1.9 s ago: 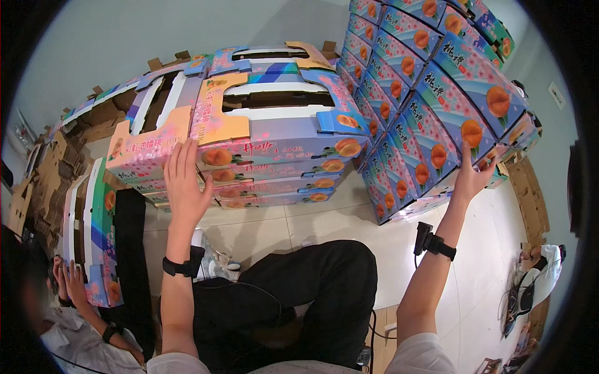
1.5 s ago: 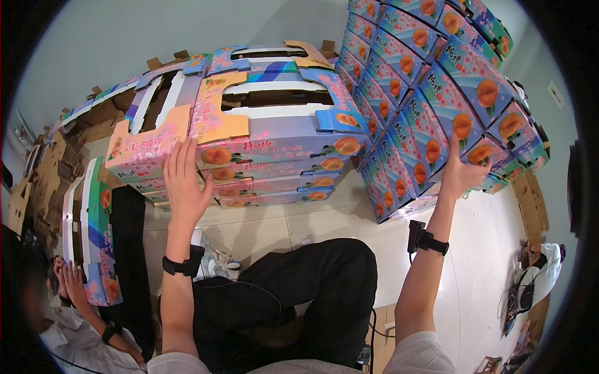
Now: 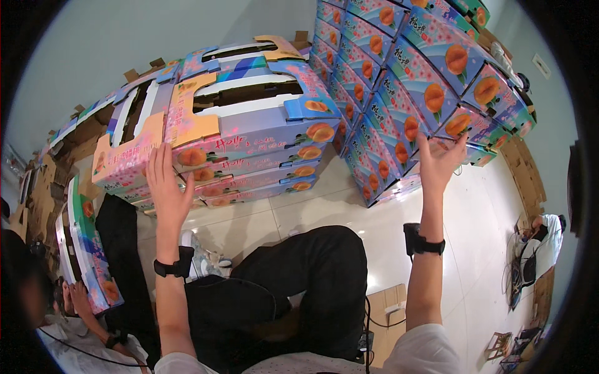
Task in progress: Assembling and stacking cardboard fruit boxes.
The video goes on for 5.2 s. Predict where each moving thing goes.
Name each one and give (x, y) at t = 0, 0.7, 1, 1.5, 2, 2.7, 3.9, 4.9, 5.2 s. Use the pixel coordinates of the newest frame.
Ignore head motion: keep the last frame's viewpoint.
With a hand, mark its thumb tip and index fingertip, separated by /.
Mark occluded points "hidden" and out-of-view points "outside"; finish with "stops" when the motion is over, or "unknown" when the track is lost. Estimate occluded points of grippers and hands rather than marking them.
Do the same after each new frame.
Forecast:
stack of blue peach boxes: (429, 117) (438, 123) (441, 124) (437, 120) (434, 121) (432, 120) (422, 113) stops
left hand: (187, 175)/(170, 144) (402, 175)/(393, 135) (423, 174)/(401, 131) (428, 166)/(402, 126) (432, 162)/(407, 123) (424, 159)/(406, 121) (177, 170)/(162, 147) (183, 176)/(176, 146) (186, 175)/(179, 144)
right hand: (425, 133)/(467, 134) (492, 141)/(487, 142) (496, 146)/(488, 142) (496, 141)/(484, 135) (491, 130)/(481, 123) (488, 134)/(474, 133) (334, 106)/(350, 102) (306, 116)/(321, 105) (310, 113)/(324, 103)

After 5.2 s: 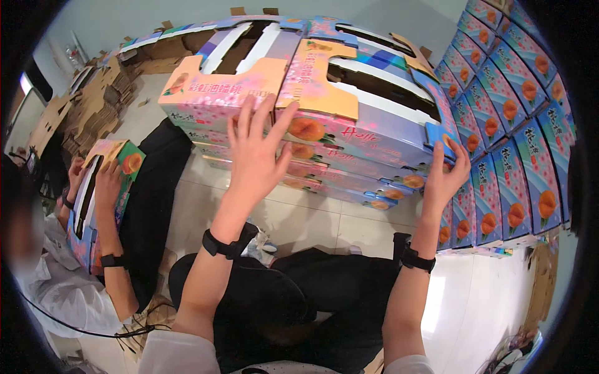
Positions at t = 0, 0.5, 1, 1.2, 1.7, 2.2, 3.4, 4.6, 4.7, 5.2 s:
colorful peach gift box: (98, 201) (98, 201) (98, 201) (98, 201) (98, 201) (311, 24) (460, 136) hidden hidden hidden
left hand: (283, 144)/(293, 107) (288, 146)/(299, 107) (287, 146)/(297, 107) (288, 147)/(295, 106) (284, 133)/(262, 87) (294, 48)/(327, 12) (307, 108)/(277, 21) (260, 150)/(244, 111) (261, 151)/(245, 112) (260, 152)/(248, 113)
right hand: (437, 146)/(450, 142) (443, 145)/(452, 141) (441, 145)/(452, 142) (440, 146)/(452, 143) (436, 147)/(450, 144) (427, 147)/(446, 146) (465, 179)/(508, 157) unknown

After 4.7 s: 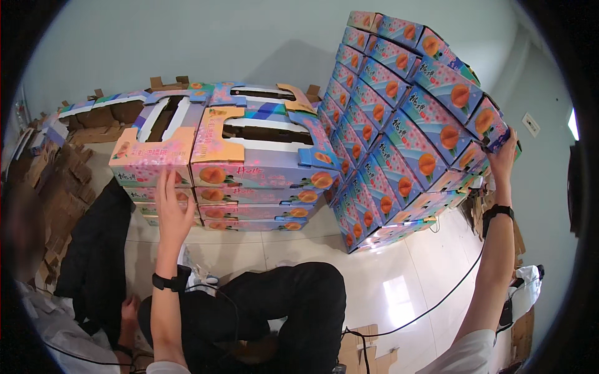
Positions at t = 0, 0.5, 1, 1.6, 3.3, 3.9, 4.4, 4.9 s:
colorful peach gift box: (265, 148) (265, 148) (265, 148) (265, 148) (303, 220) (261, 205) (297, 212) (366, 104)
left hand: (187, 197)/(172, 169) (186, 197)/(175, 170) (190, 200)/(179, 172) (186, 199)/(172, 170) (245, 249)/(227, 211) (257, 249)/(267, 226) (248, 256)/(252, 223) (235, 276)/(180, 281)
right hand: (492, 142)/(511, 126) (498, 139)/(514, 122) (493, 149)/(506, 126) (426, 161)/(446, 135) (422, 246)/(436, 232) (310, 267)/(314, 219) (338, 274)/(345, 238) (464, 174)/(497, 131)

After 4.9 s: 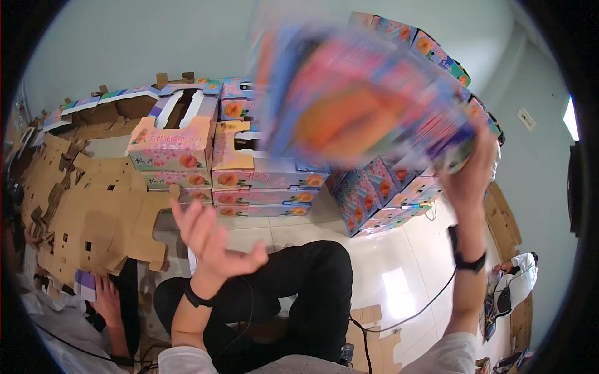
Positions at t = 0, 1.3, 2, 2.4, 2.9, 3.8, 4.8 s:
colorful peach gift box: (365, 98) (474, 77) (477, 73) (463, 66) (464, 67) (460, 66) (466, 60)
left hand: (262, 240)/(225, 233) (228, 193)/(226, 172) (229, 196)/(225, 174) (230, 196)/(226, 175) (231, 194)/(228, 172) (232, 193)/(228, 172) (232, 195)/(231, 182)
right hand: (449, 152)/(472, 114) (503, 120)/(518, 109) (506, 116)/(520, 102) (498, 113)/(509, 94) (507, 107)/(517, 93) (471, 79)/(492, 65) (424, 212)/(423, 213)

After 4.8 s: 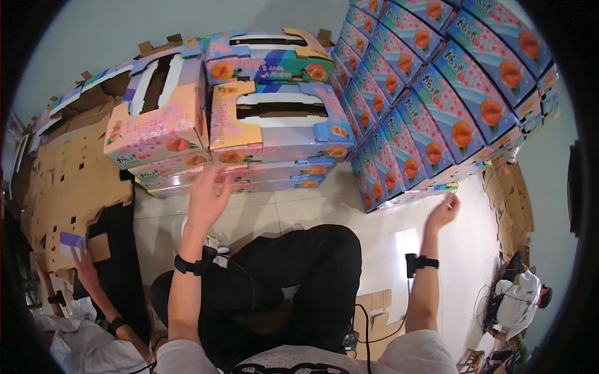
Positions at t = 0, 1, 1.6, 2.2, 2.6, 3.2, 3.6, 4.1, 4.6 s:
left hand: (230, 180)/(227, 164) (404, 198)/(383, 157) (425, 189)/(401, 142) (428, 179)/(412, 141) (449, 169)/(429, 118) (448, 166)/(432, 119) (454, 165)/(433, 118) (479, 156)/(459, 100) (482, 139)/(469, 98)
right hand: (452, 194)/(450, 194) (466, 177)/(458, 178) (489, 180)/(484, 172) (485, 169)/(477, 163) (498, 157)/(491, 151) (497, 160)/(491, 156) (496, 157)/(487, 152) (521, 154)/(515, 145) (517, 144)/(512, 141)

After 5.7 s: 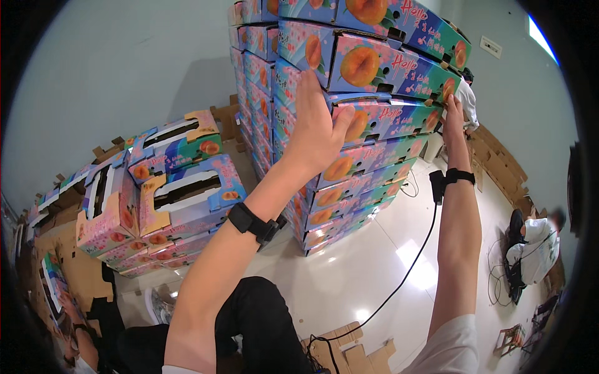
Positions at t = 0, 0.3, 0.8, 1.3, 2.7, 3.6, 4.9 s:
stack of blue peach boxes: (360, 168) (362, 171) (349, 157) stops
left hand: (350, 111)/(311, 72) (350, 111)/(311, 75) (294, 123)/(261, 90) (103, 211)/(91, 197) (112, 236)/(99, 224) (89, 253)/(100, 247) (90, 251)/(88, 255)
right hand: (451, 94)/(448, 94) (446, 90)/(444, 90) (455, 124)/(457, 122) (231, 205)/(229, 191) (192, 205)/(199, 192) (249, 185)/(256, 189) (203, 193)/(216, 172)

